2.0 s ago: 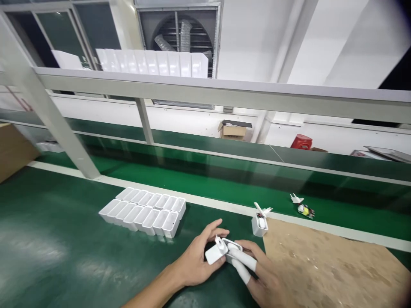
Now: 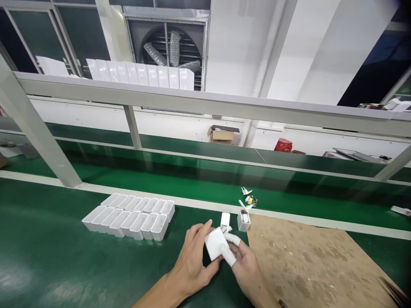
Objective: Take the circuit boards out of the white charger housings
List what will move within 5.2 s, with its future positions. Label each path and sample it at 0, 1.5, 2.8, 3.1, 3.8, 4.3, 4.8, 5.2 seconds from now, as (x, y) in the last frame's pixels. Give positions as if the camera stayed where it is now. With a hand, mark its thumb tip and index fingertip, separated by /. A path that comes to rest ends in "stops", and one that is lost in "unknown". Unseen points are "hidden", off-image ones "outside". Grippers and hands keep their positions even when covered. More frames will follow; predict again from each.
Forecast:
white charger with loose plug cap: (216, 243) (237, 220) stops
white charger housing: (159, 227) hidden (202, 228) (205, 228) (212, 242) (213, 242) (217, 247) (218, 245)
circuit board with white plug cap: (250, 201) (228, 177) (220, 274) (228, 238) (221, 236) (221, 234) (220, 240) hidden
left hand: (213, 254)/(212, 222) (221, 175)/(214, 175) (194, 219)/(203, 216) (205, 241)/(201, 214) (207, 250)/(215, 218) (207, 251)/(216, 219) (213, 259)/(219, 223) (213, 247)/(213, 220)
right hand: (222, 246)/(218, 235) (249, 233)/(249, 220) (235, 276)/(219, 249) (240, 252)/(234, 231) (236, 255)/(229, 234) (236, 252)/(229, 232) (229, 259)/(224, 237) (226, 256)/(215, 243)

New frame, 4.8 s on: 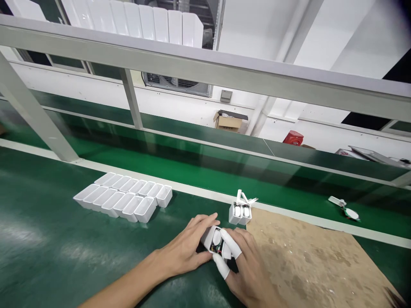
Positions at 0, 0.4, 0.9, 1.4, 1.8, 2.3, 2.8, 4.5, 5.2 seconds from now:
white charger housing: (213, 240) (214, 238) (213, 238) (216, 237) (213, 236) (211, 229) (223, 202) (225, 211) (225, 211)
white charger housing: (164, 196) (164, 196) (164, 196) (164, 196) (164, 196) (164, 196) hidden (203, 234) (197, 229)
circuit board with white plug cap: (351, 213) (351, 213) (351, 213) (351, 213) (351, 213) (351, 213) (351, 213) (282, 197) (214, 258)
left hand: (207, 250)/(218, 216) (208, 240)/(211, 211) (211, 241)/(211, 209) (211, 241)/(212, 230) (215, 255)/(211, 216) (209, 236)/(209, 210) (226, 207)/(217, 187) (198, 244)/(206, 227) (196, 240)/(198, 209)
right hand: (224, 254)/(222, 232) (221, 250)/(211, 236) (221, 246)/(211, 237) (220, 249)/(209, 236) (222, 236)/(215, 230) (218, 244)/(217, 222) unknown

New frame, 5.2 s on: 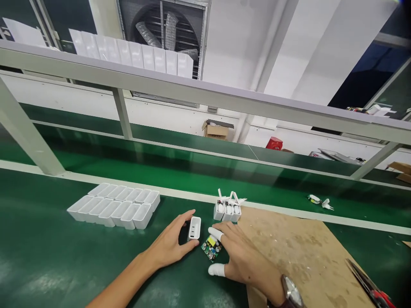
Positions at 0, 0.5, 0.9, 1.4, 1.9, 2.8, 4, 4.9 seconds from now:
white charger housing: (195, 229) (196, 230) (201, 232) (203, 233) (204, 234) (205, 234) (209, 238) (212, 239)
circuit board with white plug cap: (211, 247) (213, 250) (216, 233) (215, 231) (217, 231) (217, 232) (214, 233) hidden
left hand: (194, 239)/(195, 210) (194, 244)/(196, 212) (196, 240)/(202, 211) (193, 240)/(205, 213) (197, 240)/(206, 211) (198, 241)/(207, 212) (207, 253)/(201, 211) (214, 265)/(210, 221)
right hand: (215, 267)/(210, 233) (225, 261)/(212, 238) (225, 246)/(220, 226) (223, 250)/(220, 222) (223, 249)/(220, 219) (228, 255)/(220, 224) (217, 246)/(208, 235) (218, 231)/(209, 235)

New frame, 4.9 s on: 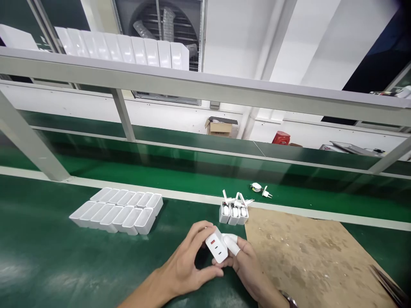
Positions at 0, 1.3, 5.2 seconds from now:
white charger with loose plug cap: (243, 215) (214, 210) (129, 157)
white charger with loose plug cap: (234, 215) (206, 209) (120, 158)
white charger housing: (224, 214) (199, 205) (111, 157)
white charger housing: (217, 246) (201, 194) hidden
circuit board with white plug cap: (256, 187) (256, 187) (253, 274)
left hand: (220, 275)/(214, 228) (215, 211)/(192, 187) (170, 198)/(168, 192)
right hand: (224, 237)/(214, 241) (225, 225)/(220, 205) (242, 261)/(238, 236)

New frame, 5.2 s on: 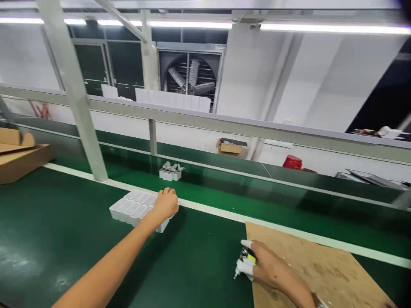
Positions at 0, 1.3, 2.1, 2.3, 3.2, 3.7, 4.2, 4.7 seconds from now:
white charger housing: (172, 204) (207, 235) (213, 234) (213, 234) (214, 234) (218, 236) stops
circuit board with white plug cap: (248, 256) (222, 247) (221, 231) (221, 229) (223, 229) (225, 232) hidden hidden
left hand: (187, 202)/(185, 198) (208, 251)/(207, 219) (209, 242)/(215, 215) (208, 241)/(216, 214) (210, 242)/(216, 214) (210, 243)/(218, 218) unknown
right hand: (243, 264)/(242, 244) (231, 253)/(227, 237) (234, 249)/(226, 227) (233, 247)/(227, 225) (232, 245)/(229, 223) (229, 249)/(224, 228) unknown

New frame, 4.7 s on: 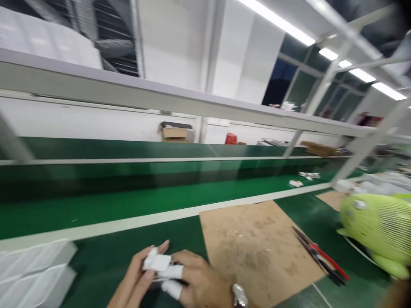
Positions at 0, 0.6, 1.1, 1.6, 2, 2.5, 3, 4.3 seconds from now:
white charger housing: (161, 272) (161, 269) (161, 268) (167, 271) (166, 270) (170, 264) (170, 266) (194, 228)
left hand: (148, 269)/(151, 241) (151, 276)/(147, 245) (154, 282)/(144, 243) (167, 291)/(147, 252) (164, 288)/(150, 251) (164, 284)/(166, 263) (167, 283)/(168, 272) (181, 244)/(180, 222)
right hand: (162, 291)/(155, 275) (173, 275)/(159, 266) (169, 278)/(160, 267) (172, 263)/(161, 270) (173, 260)/(166, 259) (173, 284)/(178, 241) (172, 291)/(170, 250) (211, 231)/(204, 218)

